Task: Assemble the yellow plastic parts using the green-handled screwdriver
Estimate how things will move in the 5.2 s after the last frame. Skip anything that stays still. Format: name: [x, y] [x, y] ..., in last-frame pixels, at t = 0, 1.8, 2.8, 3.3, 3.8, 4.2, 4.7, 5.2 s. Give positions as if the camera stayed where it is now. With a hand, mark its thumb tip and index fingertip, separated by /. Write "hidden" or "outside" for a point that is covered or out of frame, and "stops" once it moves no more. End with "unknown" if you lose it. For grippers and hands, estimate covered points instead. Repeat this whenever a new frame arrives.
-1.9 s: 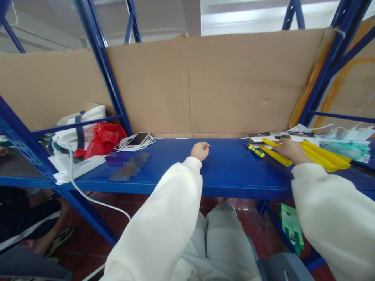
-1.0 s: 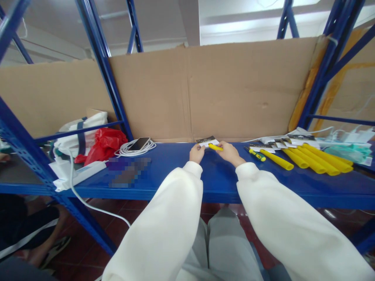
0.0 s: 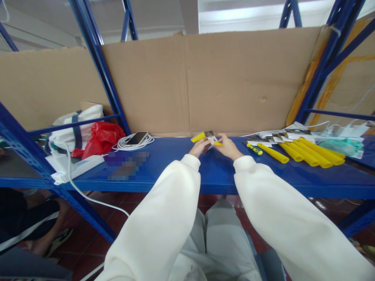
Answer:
yellow plastic T-shaped scraper: [209, 140] [193, 145] [196, 147] [201, 149] [206, 153] [205, 155] stops
black and white packaging card: [211, 138] hidden [224, 145] [226, 141] [227, 138] stops
left hand: [211, 140]/[212, 138] [191, 140]/[190, 136] [195, 140]/[195, 138] [202, 143]/[201, 140] [207, 147]/[204, 139] [208, 146]/[204, 140] [207, 146]/[205, 142] [205, 144]/[208, 144]

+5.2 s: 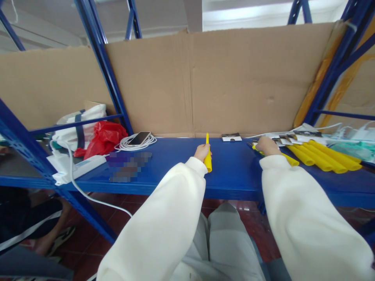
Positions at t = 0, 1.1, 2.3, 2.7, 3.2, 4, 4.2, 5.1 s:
green-handled screwdriver: [257, 148] [235, 142] [230, 147] stops
right hand: [254, 146]/[257, 143] [240, 146]/[238, 141] [235, 149]/[231, 145] [235, 149]/[231, 145] [234, 149]/[231, 145] [234, 148]/[231, 145] stops

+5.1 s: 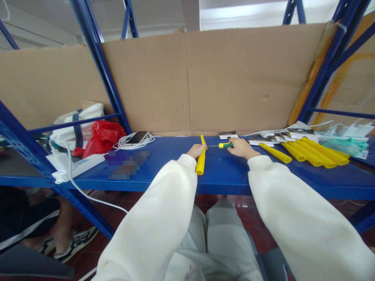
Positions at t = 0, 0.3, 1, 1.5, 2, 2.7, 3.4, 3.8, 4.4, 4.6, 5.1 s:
left hand: [205, 147]/[208, 149] [206, 146]/[209, 150] [206, 146]/[208, 150] [208, 147]/[208, 150] [208, 153]/[209, 152] stops

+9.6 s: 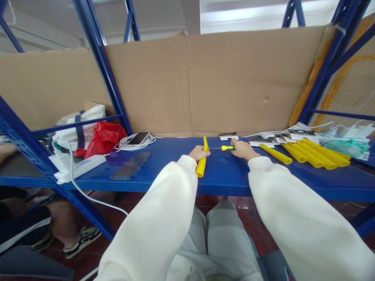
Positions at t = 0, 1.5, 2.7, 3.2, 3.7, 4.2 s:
yellow plastic T-shaped scraper: [203, 160] [203, 160] [203, 160] [203, 159] [211, 159] [212, 160]
left hand: [209, 155]/[209, 155] [208, 155]/[208, 155] [208, 155]/[208, 155] [209, 154]/[209, 153] [217, 153]/[217, 151] [218, 154]/[217, 153]
right hand: [233, 150]/[230, 145] [233, 150]/[230, 148] [231, 150]/[229, 148] [230, 151]/[227, 150] [218, 144]/[217, 145] [219, 146]/[218, 147]

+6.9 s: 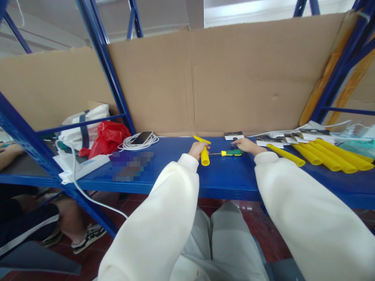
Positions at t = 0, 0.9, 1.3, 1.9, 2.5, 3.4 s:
green-handled screwdriver: [229, 153] [229, 153] [229, 153] [229, 144] stops
left hand: [208, 145]/[210, 143] [207, 148]/[204, 143] [206, 148]/[201, 141] [206, 149]/[202, 140] [210, 151]/[208, 140] [209, 151]/[208, 140]

